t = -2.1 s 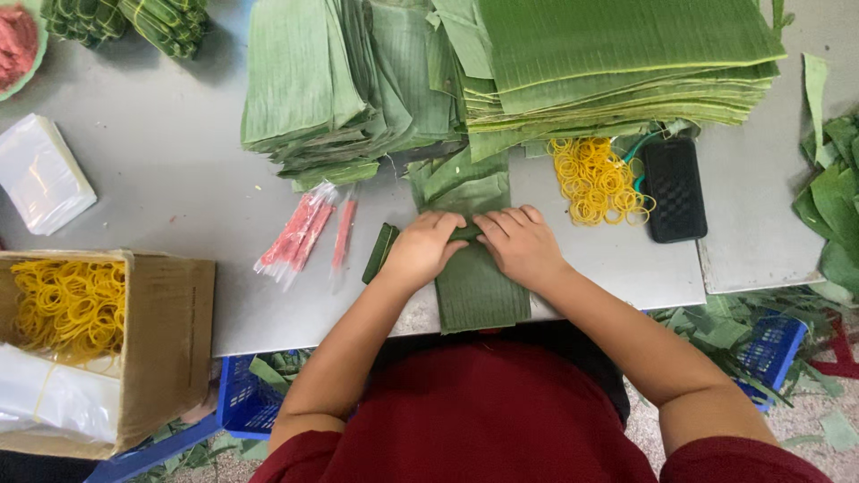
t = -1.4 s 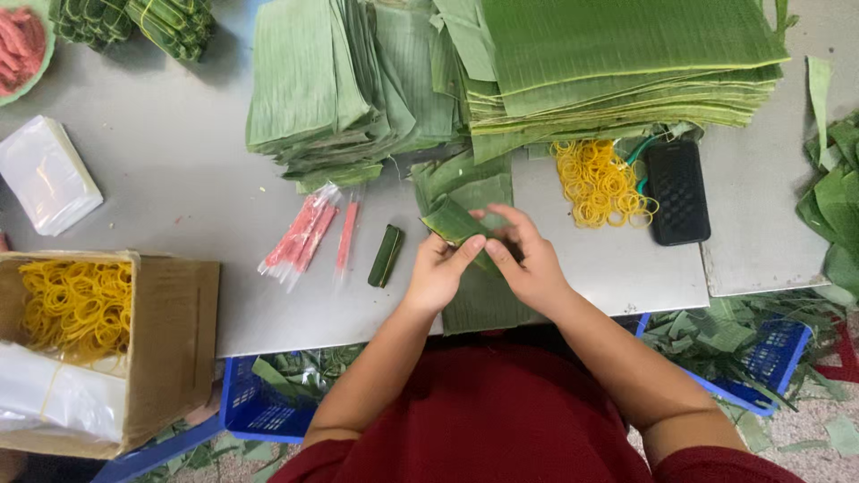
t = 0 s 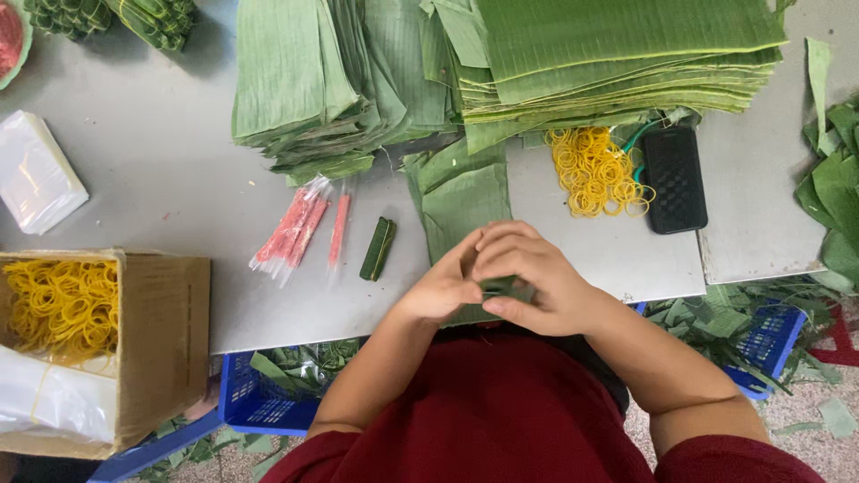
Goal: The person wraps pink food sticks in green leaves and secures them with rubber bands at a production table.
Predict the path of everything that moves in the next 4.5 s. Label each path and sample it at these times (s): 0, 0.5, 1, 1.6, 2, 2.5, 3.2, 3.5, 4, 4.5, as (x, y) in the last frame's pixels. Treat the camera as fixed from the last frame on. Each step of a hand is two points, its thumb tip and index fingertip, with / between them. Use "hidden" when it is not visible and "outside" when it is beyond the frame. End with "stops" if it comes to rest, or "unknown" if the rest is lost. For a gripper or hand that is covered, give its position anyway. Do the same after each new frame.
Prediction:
green leaf-wrapped roll: (498, 286) (497, 274) (497, 264) (502, 261) (500, 259) (460, 242) (429, 247) (459, 275) (466, 298) (373, 243)
left hand: (483, 293)/(508, 238) (485, 275)/(519, 277) (479, 295)/(502, 230) (510, 301)/(486, 223) (500, 304)/(486, 217) (477, 284)/(441, 199) (465, 271)/(394, 211) (498, 302)/(430, 233) (474, 353)/(479, 247) (406, 294)/(407, 255)
right hand: (488, 304)/(485, 280) (480, 293)/(477, 266) (510, 243)/(493, 237) (545, 199)/(547, 197) (567, 198)/(567, 197) (496, 266)/(492, 271) (560, 279)/(523, 284) (488, 282)/(466, 240) (497, 259)/(472, 264) (502, 118)/(514, 73)

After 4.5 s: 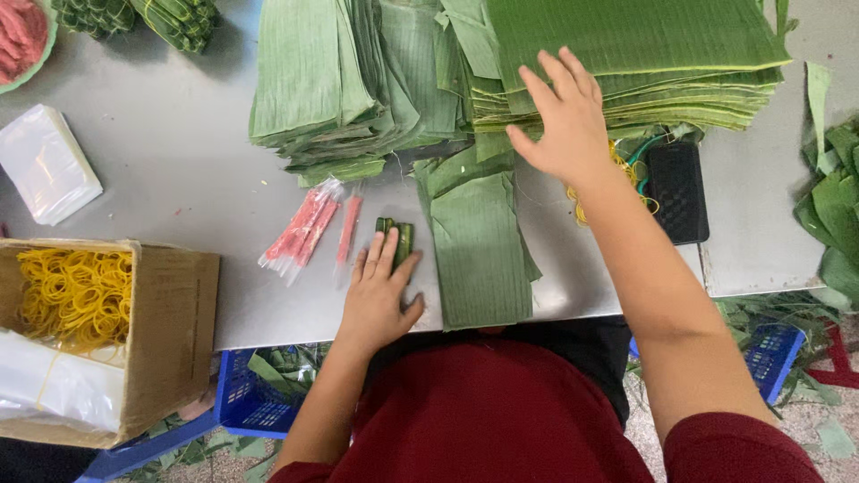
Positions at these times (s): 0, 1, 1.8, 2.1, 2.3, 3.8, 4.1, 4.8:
large dark green banana leaf: (635, 35) (559, 80) (581, 49) stops
torn dark green leaf strip: hidden (445, 134) (461, 263) (490, 316) (490, 321) (494, 243) stops
pink food stick in plastic: (348, 229) (348, 229) (348, 229) (348, 229) (348, 229) (459, 258) (465, 262) (481, 267)
left hand: (413, 293)/(416, 254) (468, 148)/(473, 131) (423, 245)/(474, 239) (495, 290)/(506, 285) (499, 312)/(499, 308) (454, 251)/(459, 249) (454, 262)/(454, 254) (470, 297)/(470, 269)
right hand: (513, 123)/(526, 80) (596, 139)/(571, 111) (470, 308)/(451, 295) (482, 291)/(491, 274) (480, 280)/(503, 279) (491, 271)/(485, 266) (497, 274)/(490, 265) (491, 296)/(489, 274)

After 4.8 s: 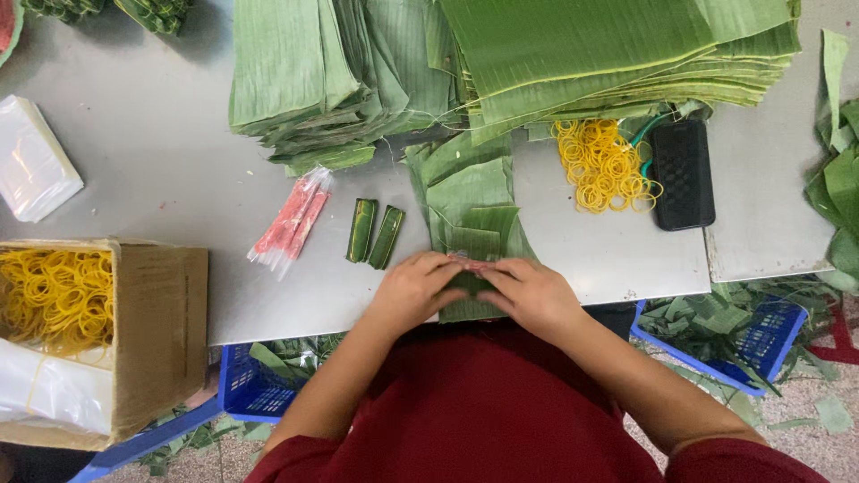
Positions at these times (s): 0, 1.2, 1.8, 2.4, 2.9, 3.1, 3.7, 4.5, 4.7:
torn dark green leaf strip: (483, 241) (469, 255) (477, 250) hidden hidden hidden hidden hidden hidden
green banana leaf wrapper: (470, 215) (473, 227) (477, 226) (481, 225) (479, 227) (481, 226) (472, 190) (445, 209) (457, 222)
left hand: (462, 295)/(462, 266) (469, 322)/(471, 308) (466, 283)/(462, 264) (466, 244)/(466, 224) (470, 243)/(463, 234) (470, 249)/(466, 231) (466, 203)/(464, 176) (438, 219)/(436, 186) (448, 230)/(451, 198)
right hand: (484, 294)/(482, 271) (496, 276)/(485, 260) (500, 283)/(487, 262) (483, 275)/(480, 251) (485, 260)/(483, 237) (485, 250)/(486, 230) (481, 205)/(477, 179) (526, 213)/(508, 212) (526, 227)/(513, 227)

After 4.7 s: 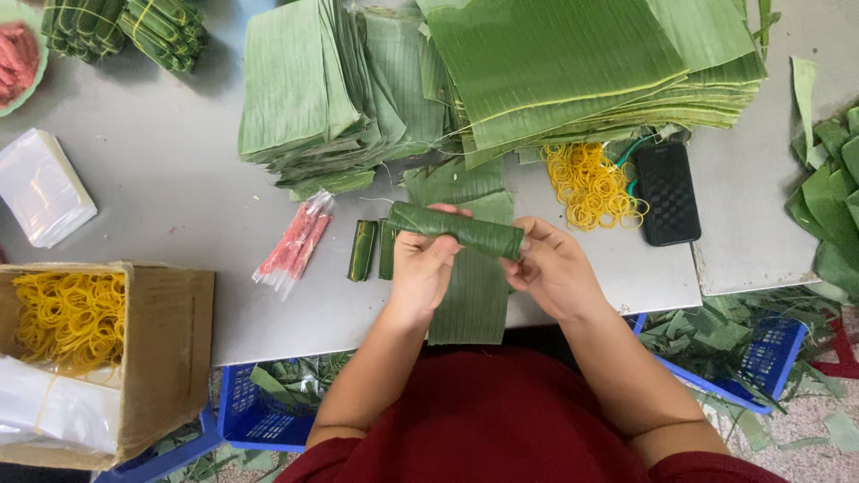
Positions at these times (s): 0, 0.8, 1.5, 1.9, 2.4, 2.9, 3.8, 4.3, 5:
green banana leaf wrapper: (456, 231) (485, 265) (482, 253) (501, 269) (518, 283) (526, 298) (485, 275) (475, 246) (482, 269)
left hand: (448, 242)/(451, 212) (485, 272)/(481, 213) (497, 293)/(491, 226) (478, 274)/(536, 283) (498, 323)/(518, 252) (525, 340)/(518, 262) (495, 310)/(492, 243) (479, 278)/(488, 205) (483, 274)/(499, 227)
right hand: (523, 239)/(511, 239) (486, 322)/(480, 255) (489, 301)/(483, 253) (488, 287)/(489, 265) (528, 256)/(515, 264) (546, 238)/(543, 230) (644, 203)/(653, 206) (508, 250)/(505, 249) (497, 307)/(497, 291)

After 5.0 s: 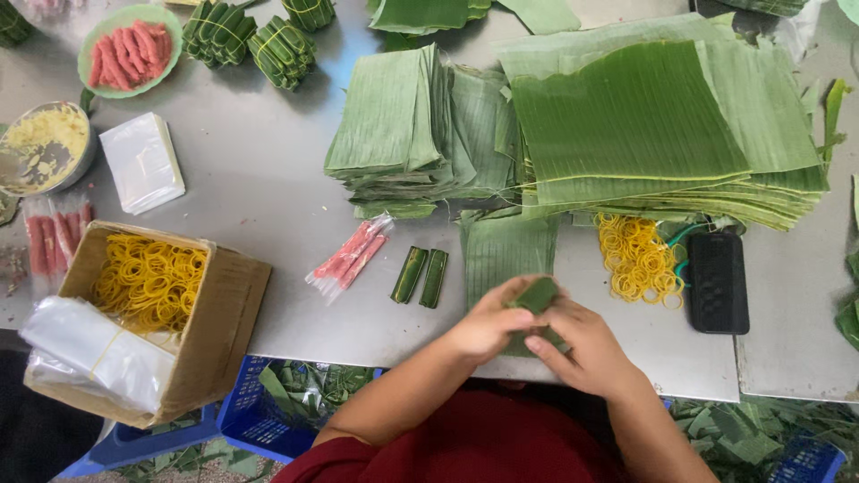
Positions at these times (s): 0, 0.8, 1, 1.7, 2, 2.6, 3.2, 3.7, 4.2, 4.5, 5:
large dark green banana leaf: (624, 114) (624, 114) (624, 114) (624, 114) (620, 109) (666, 134) (647, 201) (648, 112) (637, 122) stops
green banana leaf wrapper: (533, 301) (548, 301) (540, 341) (385, 263) (382, 265) stops
torn dark green leaf strip: hidden hidden hidden hidden hidden hidden (425, 208) (381, 212) (509, 329) (501, 339) (499, 318)
left hand: (526, 310)/(544, 271) (555, 346)/(537, 261) (533, 394)/(556, 293) (402, 306)/(386, 253) (428, 286)/(413, 244) (507, 272)/(489, 223) (421, 226)/(433, 226) (439, 239)/(441, 224) (480, 277)/(522, 283) (523, 320)/(531, 316) (491, 327)/(486, 315)
right hand: (533, 345)/(536, 329) (549, 335)/(540, 292) (569, 317)/(543, 305) (587, 178)/(598, 156) (595, 163)/(596, 145) (723, 195)/(721, 159) (685, 239)/(689, 217) (669, 182)/(647, 205) (513, 362)/(493, 329) (527, 323)/(529, 303) (507, 310)/(498, 294)

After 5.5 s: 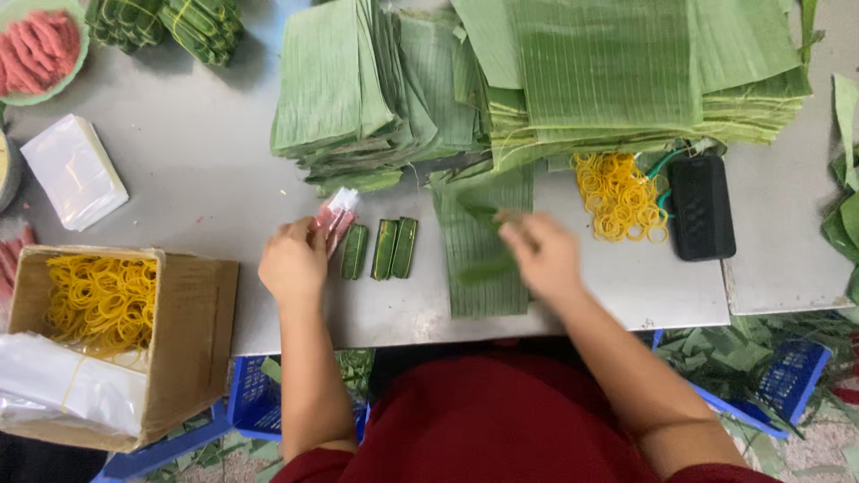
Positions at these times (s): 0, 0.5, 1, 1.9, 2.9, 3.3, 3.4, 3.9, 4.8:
torn dark green leaf strip: (486, 244) (481, 241) (485, 240) (476, 239) (480, 234) (477, 219) (477, 230) (476, 271) hidden
pink food stick in plastic: (336, 235) (410, 263) (472, 260) (476, 268) hidden hidden hidden hidden hidden
green banana leaf wrapper: (485, 244) (485, 244) (485, 244) (485, 244) (485, 244) (485, 244) (485, 244) (457, 266) (467, 263)
left hand: (320, 227)/(310, 221) (396, 258)/(400, 257) (446, 254)/(463, 253) (464, 305)/(469, 275) (472, 258)/(465, 249) (467, 233)/(463, 226) (465, 245)/(467, 236) (471, 326)/(469, 317) (478, 262)/(475, 252)
right hand: (501, 231)/(501, 218) (478, 293)/(454, 272) (511, 265)/(504, 280) (489, 302)/(487, 273) (485, 272)/(484, 251) (484, 240)/(481, 224) (481, 242)/(477, 220) (494, 294)/(487, 270) (491, 282)/(495, 265)

